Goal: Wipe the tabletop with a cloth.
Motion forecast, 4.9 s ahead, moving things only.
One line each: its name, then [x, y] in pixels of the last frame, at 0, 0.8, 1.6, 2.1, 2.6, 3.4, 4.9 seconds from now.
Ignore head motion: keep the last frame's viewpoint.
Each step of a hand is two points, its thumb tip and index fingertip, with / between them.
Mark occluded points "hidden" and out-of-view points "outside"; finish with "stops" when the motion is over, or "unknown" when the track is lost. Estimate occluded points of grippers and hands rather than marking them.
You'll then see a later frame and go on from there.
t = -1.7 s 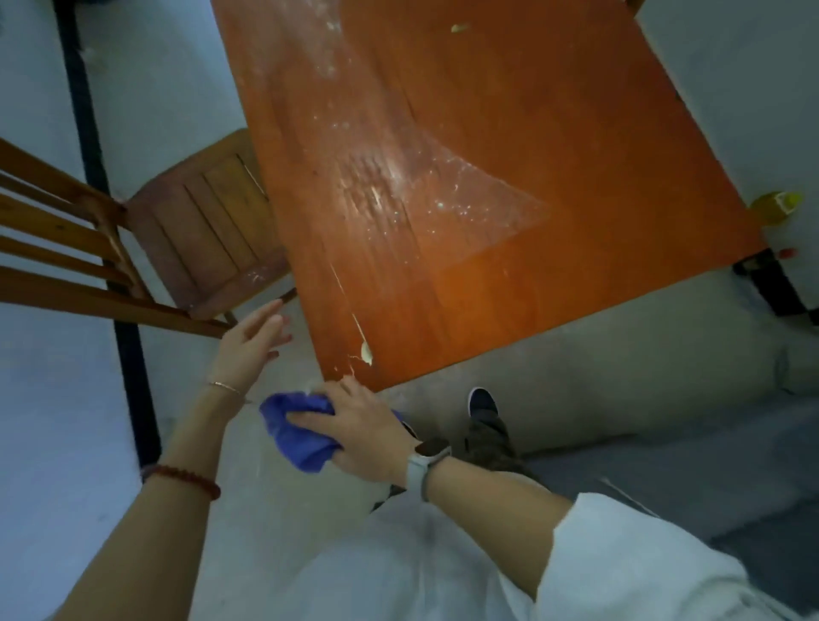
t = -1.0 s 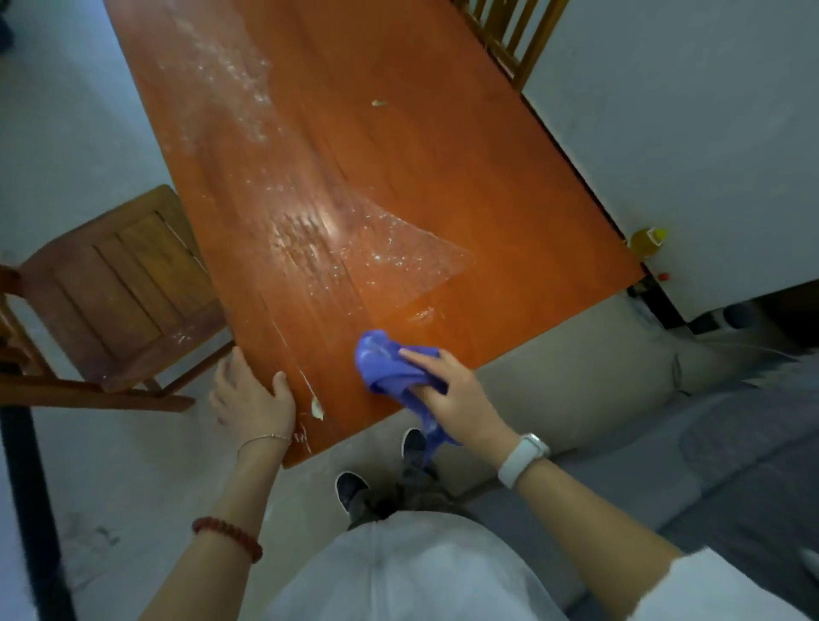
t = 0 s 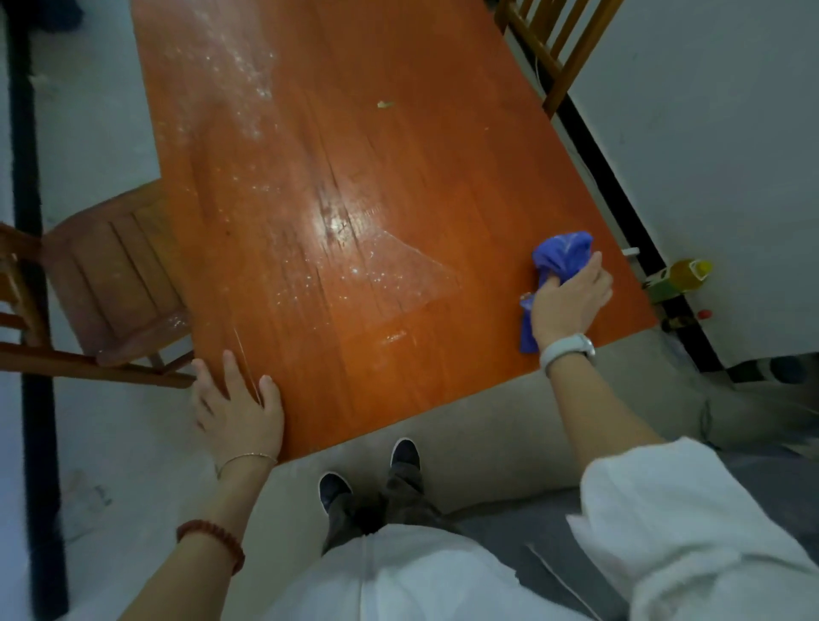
purple-blue cleaning cloth: [557, 269] [529, 282] [646, 427] [623, 411] [616, 330] [432, 296] [553, 243]
left hand: [265, 377]/[223, 354] [288, 356]/[251, 329] [638, 395]/[616, 376] [624, 378]/[609, 367] [573, 341]/[575, 322] [379, 233]/[373, 206] [361, 302]/[355, 276]
right hand: [554, 275]/[593, 256] [546, 262]/[544, 257] [672, 407]/[669, 391] [633, 395]/[627, 398] [630, 304]/[658, 293] [439, 316]/[438, 272] [553, 249]/[560, 218]

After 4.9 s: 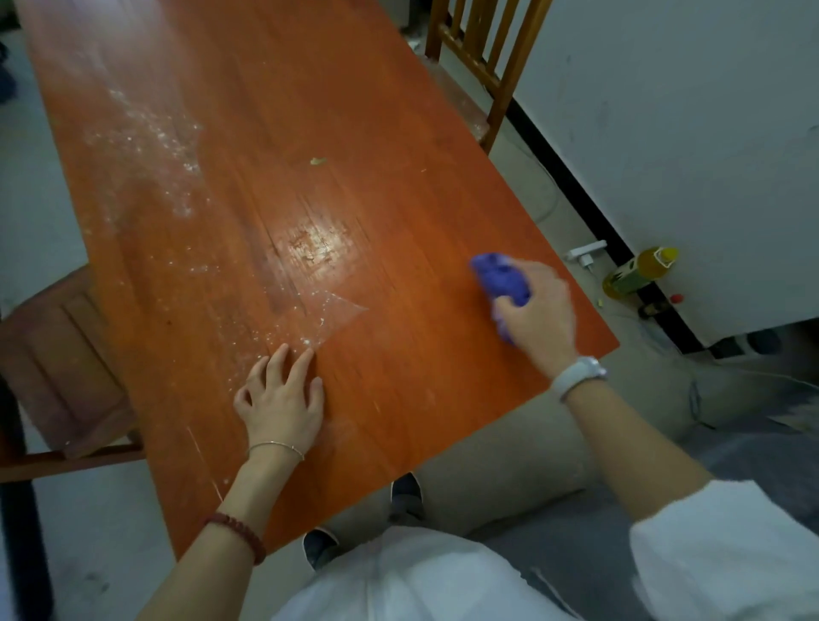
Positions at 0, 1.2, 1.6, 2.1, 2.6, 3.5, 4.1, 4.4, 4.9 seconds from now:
purple-blue cleaning cloth: [502, 287] [245, 472] [303, 389] [179, 424] [122, 497] [186, 341] [111, 403] [145, 377] [278, 315]
left hand: [317, 375]/[309, 346] [145, 445]/[148, 405] [145, 424]/[126, 381] [138, 424]/[122, 384] [123, 421]/[127, 380] [124, 378]/[115, 349] [118, 326]/[105, 284] [106, 328]/[113, 283] [102, 322]/[113, 285]
right hand: [502, 295]/[505, 260] [246, 508]/[255, 460] [295, 401]/[315, 351] [188, 446]/[181, 402] [149, 520]/[124, 480] [189, 366]/[186, 329] [118, 430]/[119, 392] [137, 383]/[167, 344] [267, 324]/[302, 307]

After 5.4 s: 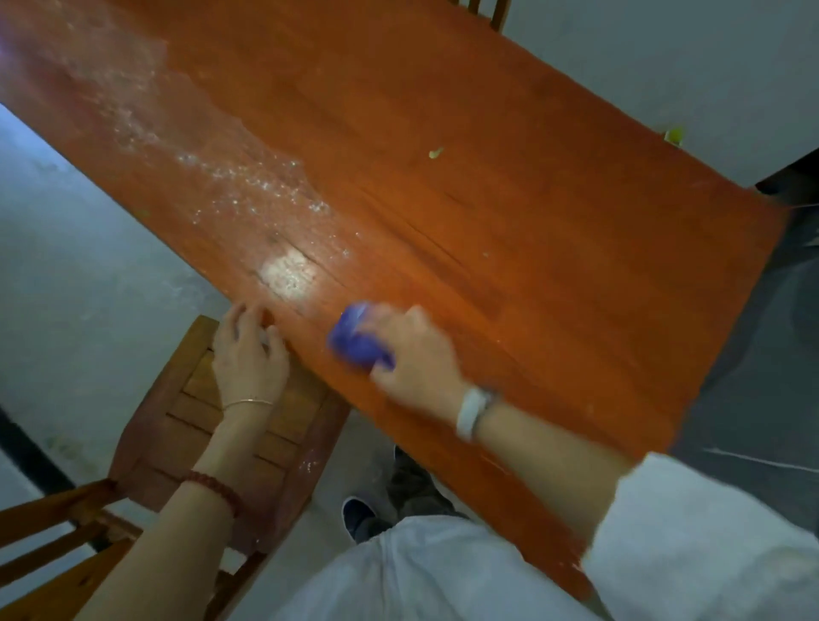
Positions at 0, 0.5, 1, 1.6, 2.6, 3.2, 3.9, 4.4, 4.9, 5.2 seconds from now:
purple-blue cleaning cloth: [361, 338] [480, 216] [346, 239] [326, 169] [290, 170] [178, 168] [117, 313] [128, 338] [130, 347] [104, 365]
left hand: [271, 326]/[257, 304] [278, 327]/[246, 292] [232, 303]/[196, 263] [178, 250]/[156, 214] [154, 220]/[127, 190] [81, 228]/[72, 199] [76, 288]/[92, 289] [84, 325]/[88, 322] [75, 333]/[76, 333] [96, 358]/[101, 348]
right hand: [380, 356]/[358, 327] [479, 228]/[493, 196] [350, 255]/[360, 221] [327, 182]/[339, 146] [290, 163]/[283, 135] [174, 165]/[155, 134] [93, 315]/[85, 280] [121, 299]/[135, 285] [135, 334]/[161, 309] [130, 375]/[110, 372]

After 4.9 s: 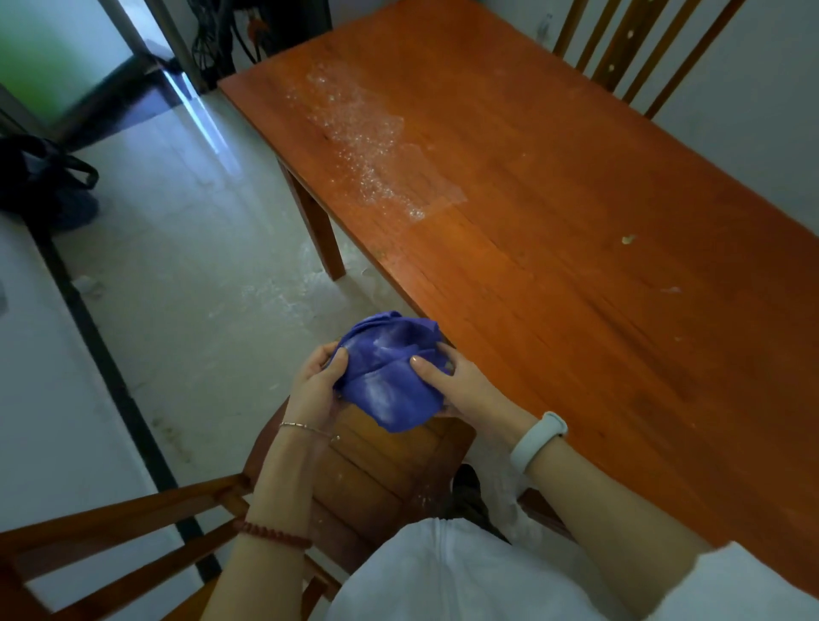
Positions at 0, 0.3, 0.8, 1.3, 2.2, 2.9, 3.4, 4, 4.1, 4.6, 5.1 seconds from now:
purple-blue cleaning cloth: [392, 370] [372, 382] [383, 371] [438, 375] [641, 337] [513, 355] [483, 366] [384, 489] [365, 511] [312, 488] [239, 434]
left hand: [348, 349]/[355, 350] [345, 371]/[358, 364] [375, 375]/[356, 339] [383, 353]/[365, 324] [530, 318]/[511, 297] [473, 304]/[441, 293] [433, 339]/[407, 307] [312, 436]/[319, 396] [284, 458]/[295, 416] [240, 438]/[254, 403] [158, 347]/[184, 328]
right hand: [406, 361]/[416, 341] [411, 397]/[401, 391] [432, 412]/[426, 357] [442, 358]/[467, 343] [645, 304]/[659, 301] [520, 376]/[511, 341] [491, 386]/[480, 345] [377, 491]/[389, 425] [356, 512]/[371, 445] [298, 488]/[317, 435] [227, 420]/[261, 378]

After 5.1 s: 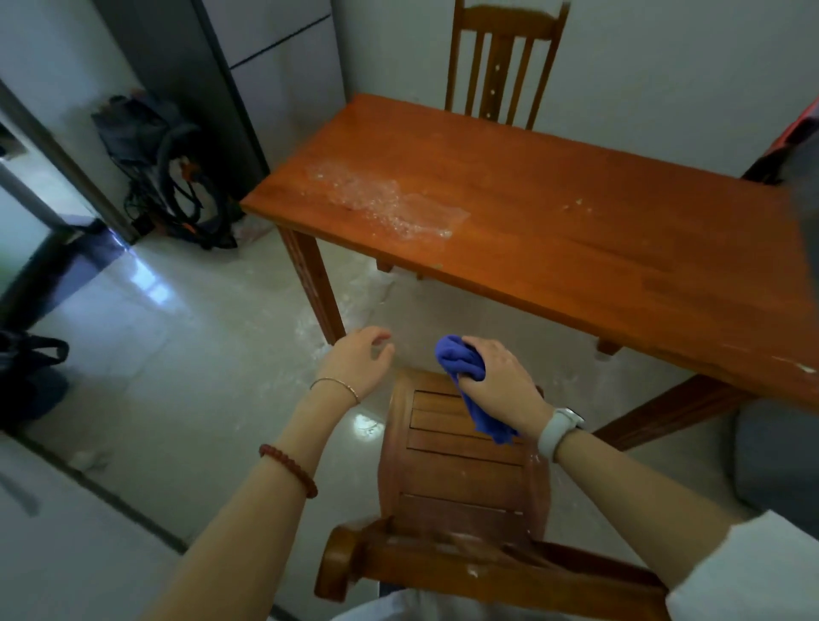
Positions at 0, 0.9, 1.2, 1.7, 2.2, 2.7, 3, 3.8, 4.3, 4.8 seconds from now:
purple-blue cleaning cloth: [467, 376] [355, 301] [410, 246] [491, 197] [390, 246] [412, 185] [343, 235] [300, 230] [394, 166] [262, 203]
left hand: [390, 342]/[388, 332] [301, 261]/[311, 255] [339, 244]/[343, 231] [370, 222]/[368, 221] [369, 223]/[367, 219] [357, 212]/[363, 212] [320, 205]/[316, 203] [285, 198]/[287, 196] [274, 195]/[272, 185] [257, 194]/[265, 188]
right hand: [459, 368]/[459, 338] [351, 291]/[370, 275] [408, 243]/[426, 226] [490, 199]/[502, 187] [396, 251]/[384, 234] [411, 190]/[414, 180] [349, 235]/[335, 231] [307, 232]/[296, 226] [388, 168]/[407, 156] [264, 203]/[260, 198]

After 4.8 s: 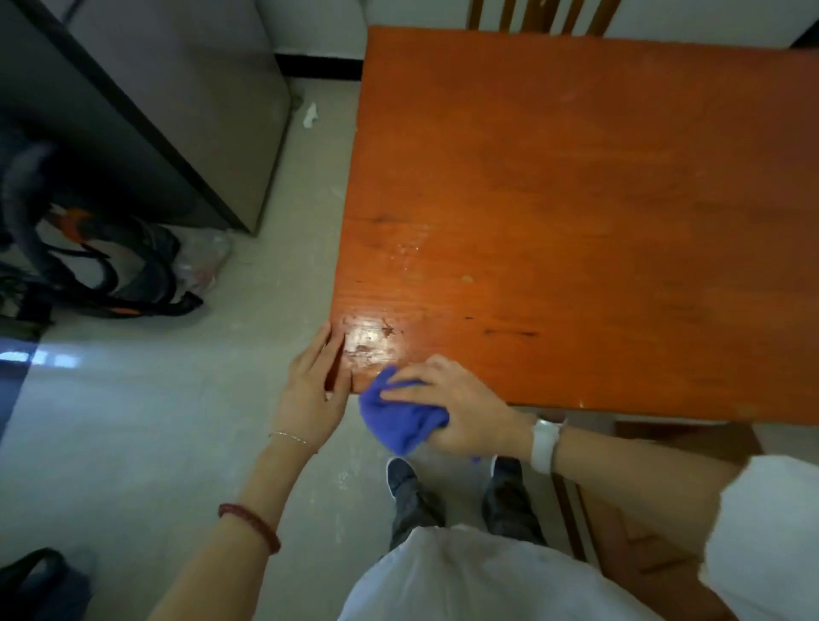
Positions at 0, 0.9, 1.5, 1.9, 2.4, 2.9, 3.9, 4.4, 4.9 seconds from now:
purple-blue cleaning cloth: [401, 412] [333, 471] [591, 253] [710, 127] [644, 50] [613, 66] [576, 83] [400, 38] [325, 244]
left hand: [349, 366]/[340, 330] [256, 362]/[248, 337] [400, 234]/[391, 206] [496, 133]/[485, 115] [449, 97]/[431, 87] [400, 113]/[372, 99] [393, 110]/[373, 95] [346, 130]/[340, 113] [272, 228]/[274, 211]
right hand: [415, 418]/[380, 391] [346, 465]/[314, 460] [584, 243]/[580, 228] [713, 110]/[702, 118] [634, 59]/[656, 34] [608, 70]/[624, 45] [565, 91]/[590, 67] [397, 48]/[406, 18] [332, 254]/[316, 239]

